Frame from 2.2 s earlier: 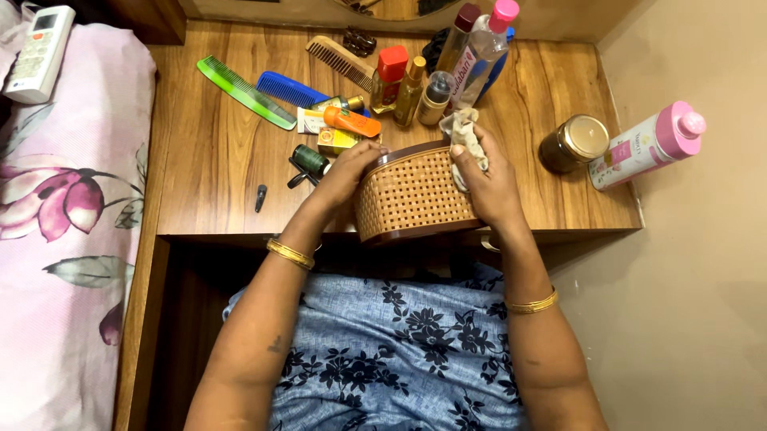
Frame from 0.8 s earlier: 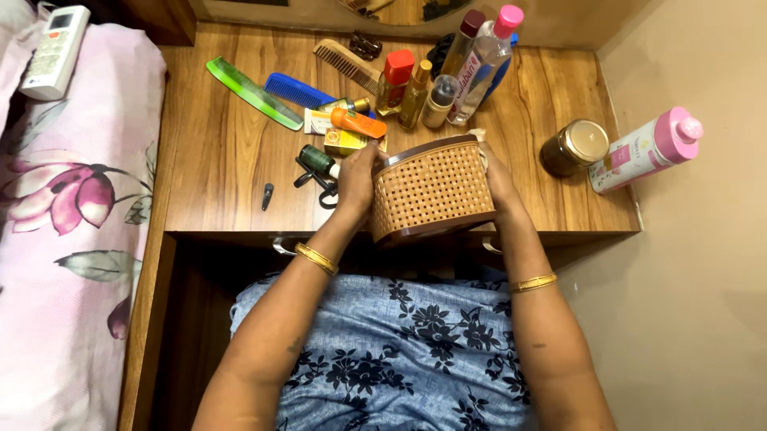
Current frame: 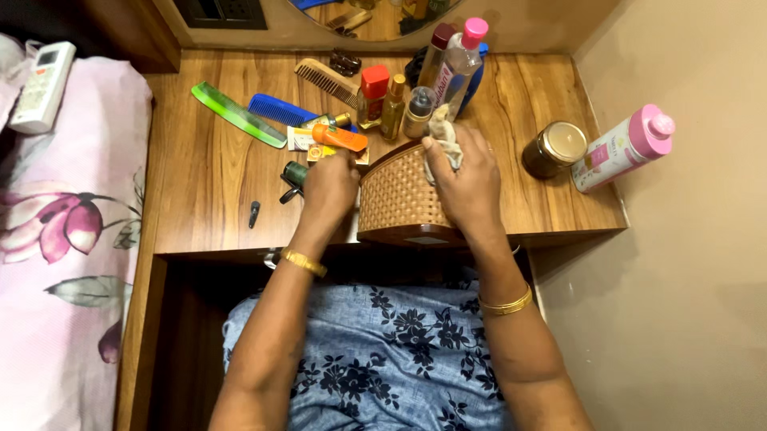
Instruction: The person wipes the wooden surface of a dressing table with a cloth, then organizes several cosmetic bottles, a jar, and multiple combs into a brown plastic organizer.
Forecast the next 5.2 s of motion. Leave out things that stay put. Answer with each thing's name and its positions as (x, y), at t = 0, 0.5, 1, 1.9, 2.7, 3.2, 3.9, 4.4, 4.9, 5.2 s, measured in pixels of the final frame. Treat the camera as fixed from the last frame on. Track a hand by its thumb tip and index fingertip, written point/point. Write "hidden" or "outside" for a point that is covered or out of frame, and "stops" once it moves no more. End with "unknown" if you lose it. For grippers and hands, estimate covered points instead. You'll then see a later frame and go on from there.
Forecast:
brown woven plastic organizer: (405, 194) (395, 202) (402, 198) (392, 210) (409, 184) (415, 175) (423, 167) (425, 165) (444, 159) (428, 166)
crumpled beige cloth: (443, 139) (420, 139) (385, 146) (413, 147) (447, 135) (455, 127) (458, 129) (454, 127) (426, 141) (514, 145)
left hand: (354, 167)/(352, 162) (423, 295)/(416, 271) (442, 332)/(432, 306) (399, 255)/(353, 152) (403, 228)/(361, 129) (420, 218)/(373, 124) (429, 212)/(385, 126) (429, 211)/(390, 124) (419, 192)/(393, 123) (421, 198)/(384, 124)
right hand: (428, 142)/(439, 131) (402, 148)/(421, 134) (368, 157)/(392, 131) (415, 154)/(428, 120) (424, 169)/(437, 141) (436, 156)/(446, 129) (434, 161)/(447, 136) (431, 163)/(439, 138) (408, 184)/(416, 155) (510, 154)/(515, 141)

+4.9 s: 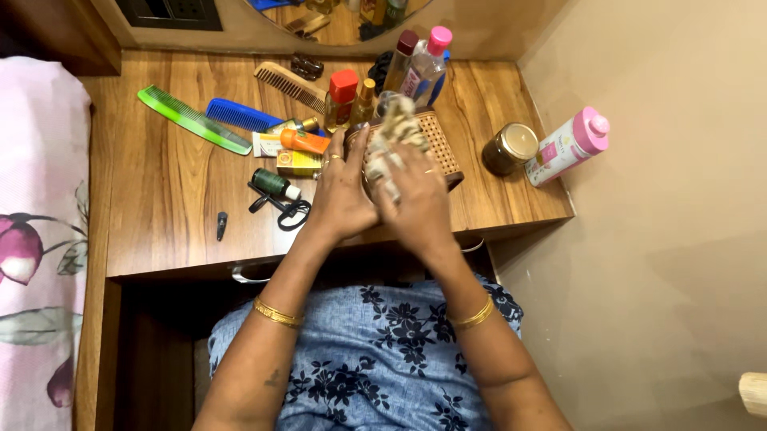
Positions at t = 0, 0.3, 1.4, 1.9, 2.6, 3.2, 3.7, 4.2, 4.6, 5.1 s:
brown woven plastic organizer: (413, 158) (399, 167) (380, 164) (379, 165) (393, 149) (427, 181) (434, 186) (418, 188) (415, 201) (411, 186)
crumpled beige cloth: (395, 141) (478, 143) (425, 152) (425, 150) (471, 143) (486, 162) (515, 151) (465, 139) (466, 147) (466, 152)
left hand: (391, 192)/(361, 124) (393, 198)/(353, 125) (367, 157)/(336, 128) (368, 158)/(337, 127) (401, 195)/(372, 140) (418, 241)/(443, 233) (395, 222)/(405, 194) (381, 184)/(362, 155) (363, 200)/(348, 182) (380, 214)/(354, 221)
right hand: (380, 185)/(386, 155) (475, 151)/(478, 139) (410, 168)/(435, 135) (412, 166)/(430, 137) (469, 159)/(483, 133) (495, 166)/(489, 152) (527, 156)/(530, 140) (482, 143)/(482, 126) (484, 150)/(480, 135) (476, 151)/(472, 138)

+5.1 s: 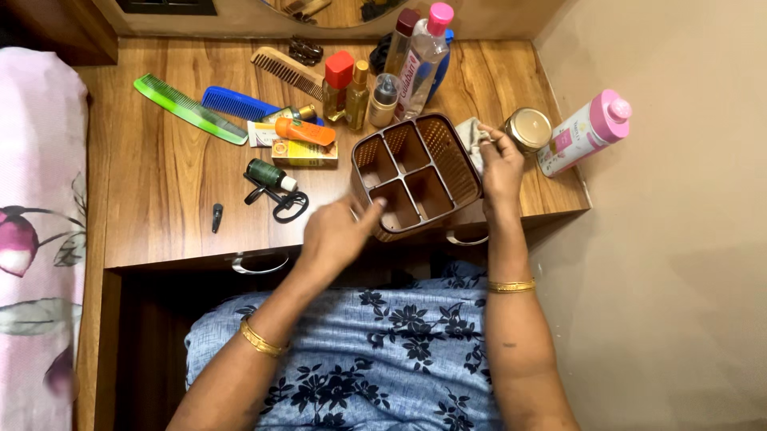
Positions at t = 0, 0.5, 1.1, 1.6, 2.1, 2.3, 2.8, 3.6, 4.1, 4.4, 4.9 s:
brown woven plastic organizer: (415, 177) (412, 175) (409, 169) (428, 152) (431, 155) (436, 151) (412, 146) (398, 168) stops
crumpled beige cloth: (472, 141) (477, 156) (485, 138) (508, 138) (511, 146) (518, 144) (505, 145) (469, 149) (450, 199) stops
left hand: (381, 207)/(355, 214) (362, 180)/(347, 146) (346, 193)/(333, 141) (369, 188)/(371, 140) (372, 191)/(395, 142) (380, 186)/(383, 140) (373, 183)/(342, 151) (363, 186)/(335, 178) (281, 155)/(274, 141) (292, 204)/(290, 165) (271, 185)/(280, 173)
right hand: (483, 140)/(479, 127) (458, 163)/(460, 147) (467, 173)/(469, 150) (471, 155)/(489, 133) (478, 165)/(482, 138) (483, 152)/(489, 129) (465, 138)/(473, 128) (455, 134)/(459, 139) (461, 134)/(460, 133) stops

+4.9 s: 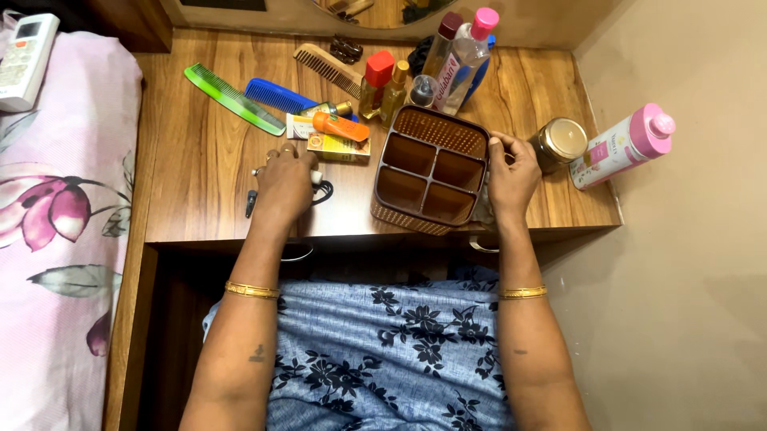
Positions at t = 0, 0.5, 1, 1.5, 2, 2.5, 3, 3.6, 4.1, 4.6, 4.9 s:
small dark green bottle with white cap: (304, 175) (300, 144) (368, 174) (409, 177) (469, 162) hidden hidden hidden hidden hidden hidden
orange cosmetic tube: (342, 126) (342, 126) (342, 126) (342, 126) (342, 126) (342, 126) (342, 126) (342, 126) (362, 113) (383, 100) (426, 149)
left hand: (304, 177)/(314, 165) (309, 151)/(300, 131) (362, 155)/(381, 161) (401, 176)/(405, 155) (283, 120)/(286, 118) (310, 150)/(302, 128) (337, 162)/(326, 128) (351, 137)/(345, 95) (347, 127)/(340, 108) (349, 112)/(361, 110) (406, 165)/(412, 141)
right hand: (495, 138)/(496, 133) (499, 136)/(500, 131) (459, 143)/(463, 131) (420, 177)/(421, 156) (478, 149)/(486, 141) (446, 168)/(448, 160) (450, 166)/(446, 161) (459, 157)/(459, 148) (457, 157)/(457, 147) (441, 152)/(445, 135) (453, 142)/(460, 120)

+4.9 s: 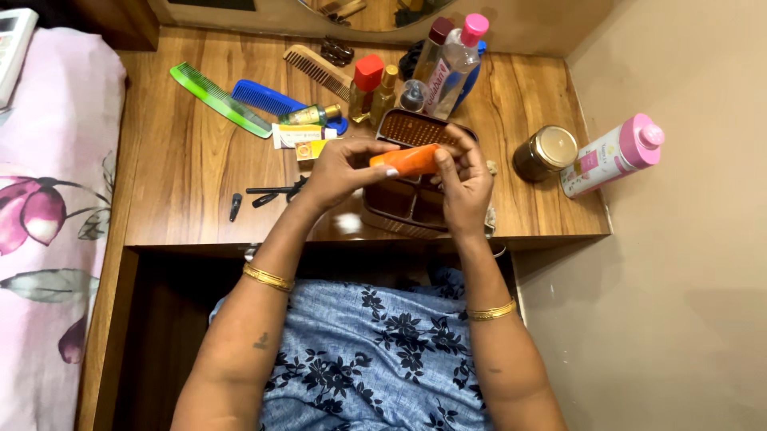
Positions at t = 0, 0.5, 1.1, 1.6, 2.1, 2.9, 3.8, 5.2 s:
orange cosmetic tube: (407, 160) (459, 153) (446, 166) hidden hidden hidden hidden hidden
yellow almond oil box: (318, 152) (318, 152) (318, 152) (318, 152) (331, 147) (329, 119) (350, 122) (399, 146)
left hand: (392, 173)/(398, 148) (384, 137)/(386, 125) (345, 118)/(347, 116) (316, 134)/(307, 119) (347, 161)/(327, 128) (338, 133)/(319, 110) (359, 140)/(345, 118) (404, 173)/(400, 132)
right hand: (439, 151)/(447, 129) (485, 147)/(490, 139) (457, 154)/(464, 145) (431, 167)/(437, 145) (430, 164)/(437, 146) (429, 166)/(430, 151) (419, 168)/(422, 155) (413, 164)/(441, 127)

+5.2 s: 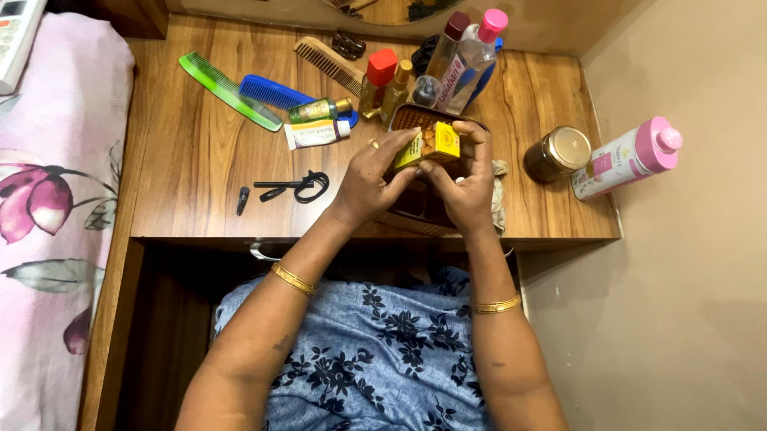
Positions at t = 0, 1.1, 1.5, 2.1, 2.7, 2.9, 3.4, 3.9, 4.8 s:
yellow almond oil box: (427, 146) (418, 153) (414, 168) (443, 158) (460, 155) (483, 143) (483, 146) (508, 146) (474, 140)
left hand: (417, 170)/(415, 128) (376, 158)/(376, 114) (373, 173)/(373, 126) (415, 184)/(403, 144) (433, 192)/(421, 159) (424, 171)/(414, 140) (379, 141)/(383, 128) (424, 168)/(433, 156) (384, 149)/(393, 132)
right hand: (426, 162)/(456, 124) (454, 176)/(449, 136) (451, 200)/(445, 158) (476, 172)/(486, 127) (492, 160)/(504, 122) (517, 148)/(534, 121) (513, 149)/(532, 124) (537, 150)/(556, 129) (488, 151)/(509, 129)

